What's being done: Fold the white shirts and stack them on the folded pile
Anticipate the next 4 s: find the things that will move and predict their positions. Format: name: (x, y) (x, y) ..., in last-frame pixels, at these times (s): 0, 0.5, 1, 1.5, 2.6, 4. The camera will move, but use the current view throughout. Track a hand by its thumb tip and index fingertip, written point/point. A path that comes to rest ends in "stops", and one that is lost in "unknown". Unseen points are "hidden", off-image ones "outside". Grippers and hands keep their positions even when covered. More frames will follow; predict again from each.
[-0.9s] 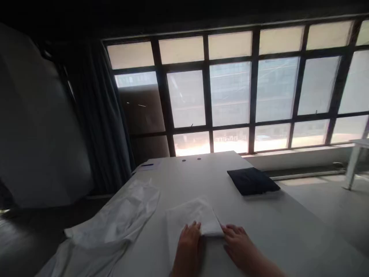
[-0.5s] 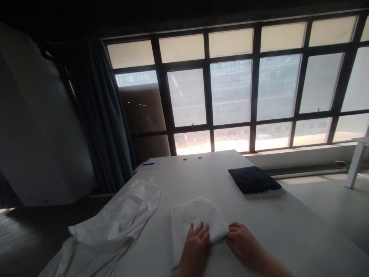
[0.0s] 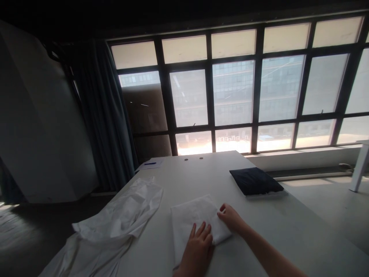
folded white shirt: (197, 223) (198, 219) (196, 220) (196, 219) (205, 228) (204, 214)
left hand: (212, 247)/(215, 241) (213, 246)/(217, 236) (213, 247)/(214, 227) (205, 242)/(198, 219) (205, 247)/(203, 239) (200, 246)/(203, 236)
right hand: (219, 213)/(221, 212) (215, 205)/(214, 205) (216, 213)/(214, 208) (212, 221)/(213, 207) (209, 245)/(209, 234) (202, 241)/(200, 231)

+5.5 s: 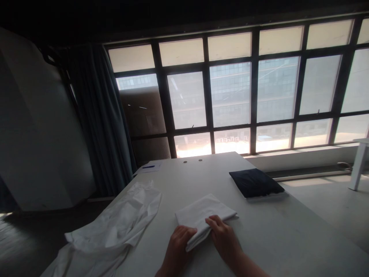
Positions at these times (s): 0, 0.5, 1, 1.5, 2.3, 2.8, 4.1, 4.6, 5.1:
folded white shirt: (205, 217) (214, 212) (259, 185) (253, 177) (255, 178) stops
white long-sleeved shirt: (119, 219) (119, 219) (119, 219) (119, 219) (119, 219) (119, 219) (119, 220) (129, 227) (134, 217)
left hand: (194, 240)/(197, 236) (191, 234)/(190, 225) (192, 235)/(194, 229) (192, 239)/(197, 234) (193, 241)/(198, 236) (194, 241)/(199, 238) (120, 247)/(118, 237) (179, 235)/(181, 217) (132, 240)/(132, 235)
right hand: (217, 232)/(205, 220) (228, 210)/(220, 205) (254, 166)/(253, 164) (258, 187)/(257, 189) (257, 192)/(255, 187) (246, 201)/(246, 190) (217, 226)/(216, 226) (214, 219)/(214, 223) (202, 255)/(196, 241)

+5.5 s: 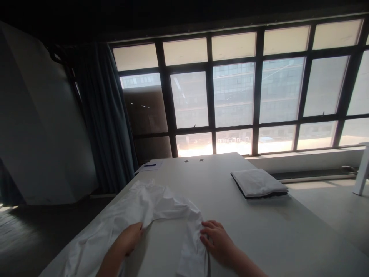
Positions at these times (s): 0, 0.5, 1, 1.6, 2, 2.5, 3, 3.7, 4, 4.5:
white long-sleeved shirt: (137, 214) (173, 221) (190, 225) (215, 225) (224, 224) (215, 222) (214, 223) (218, 224) (215, 223) (213, 222)
crumpled white shirt: hidden (115, 257) (126, 254) (139, 246) (133, 243) (109, 240) (104, 239) stops
left hand: (143, 229)/(142, 234) (200, 226)/(197, 234) (196, 255)/(196, 222) (185, 240)/(177, 216) (162, 238)/(159, 214) (126, 230)/(129, 218) (141, 223)/(140, 216) (194, 243)/(198, 212) (150, 208)/(154, 201) (142, 217)/(138, 206)
right hand: (202, 237)/(200, 234) (198, 250)/(200, 242) (223, 204)/(223, 209) (258, 191)/(261, 192) (272, 191)/(276, 191) (224, 208)/(228, 205) (224, 220)/(221, 215) (203, 222)/(198, 224) (211, 245)/(205, 224) outside/(206, 243)

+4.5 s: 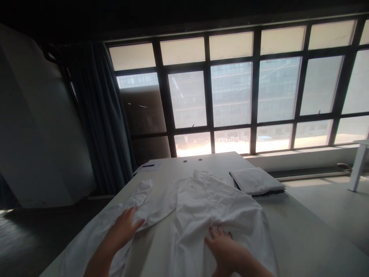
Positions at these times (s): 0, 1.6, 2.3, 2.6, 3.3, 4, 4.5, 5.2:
white long-sleeved shirt: (212, 222) (189, 218) (198, 220) (197, 224) (195, 224) (198, 228) stops
left hand: (141, 218)/(136, 207) (209, 272)/(210, 240) (192, 259)/(187, 267) (194, 256)/(195, 235) (192, 262)/(193, 234) (185, 258)/(184, 238) (189, 258)/(186, 223) (176, 236)/(170, 224)
right hand: outside/(205, 242) (217, 219)/(217, 198) (237, 209)/(234, 210) (242, 202)/(244, 198) (231, 202)/(232, 208) (260, 179)/(257, 174) (197, 262)/(198, 233) (196, 271)/(196, 258)

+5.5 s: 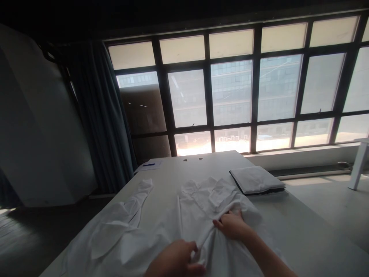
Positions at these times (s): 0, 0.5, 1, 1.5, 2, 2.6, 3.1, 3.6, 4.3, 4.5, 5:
white long-sleeved shirt: (208, 227) (206, 229) (201, 233) (214, 239) (218, 240) (217, 240) (214, 239) (207, 239) (211, 238) (211, 238) (215, 236)
left hand: (202, 273)/(197, 256) (187, 232)/(189, 218) (172, 240)/(164, 234) (165, 260)/(165, 257) (167, 228)/(168, 219) (159, 227)/(158, 222) (160, 227)/(159, 224) (159, 227)/(159, 223) (161, 226)/(160, 219) (160, 225)/(160, 220) (161, 219)/(161, 221)
right hand: (214, 221)/(220, 226) (213, 241)/(203, 230) (217, 243)/(212, 222) (239, 236)/(241, 237) (191, 233)/(195, 223) (193, 232)/(193, 220) (194, 228)/(188, 216) (191, 181)/(188, 179) (222, 217)/(220, 209) (253, 209)/(251, 206) (265, 202)/(264, 203)

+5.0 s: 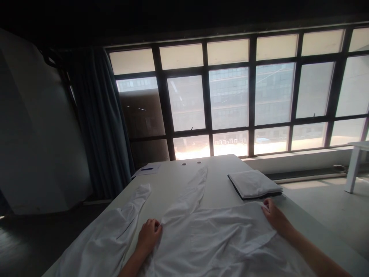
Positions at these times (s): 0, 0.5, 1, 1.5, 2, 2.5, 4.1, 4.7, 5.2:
white long-sleeved shirt: (213, 242) (213, 231) (207, 228) (207, 229) (205, 228) (204, 224) (204, 214) stops
left hand: (159, 225)/(158, 227) (158, 214)/(161, 210) (179, 219)/(181, 207) (165, 246)/(167, 228) (155, 256)/(155, 236) (157, 236)/(158, 225) (163, 230)/(162, 221) (170, 258)/(169, 226) outside/(193, 231)
right hand: (263, 207)/(262, 207) (254, 187)/(246, 179) (223, 208)/(219, 198) (248, 227)/(246, 214) (248, 243)/(248, 226) (242, 225)/(242, 213) (181, 270)/(180, 263) (192, 258)/(183, 246) (202, 241)/(192, 232)

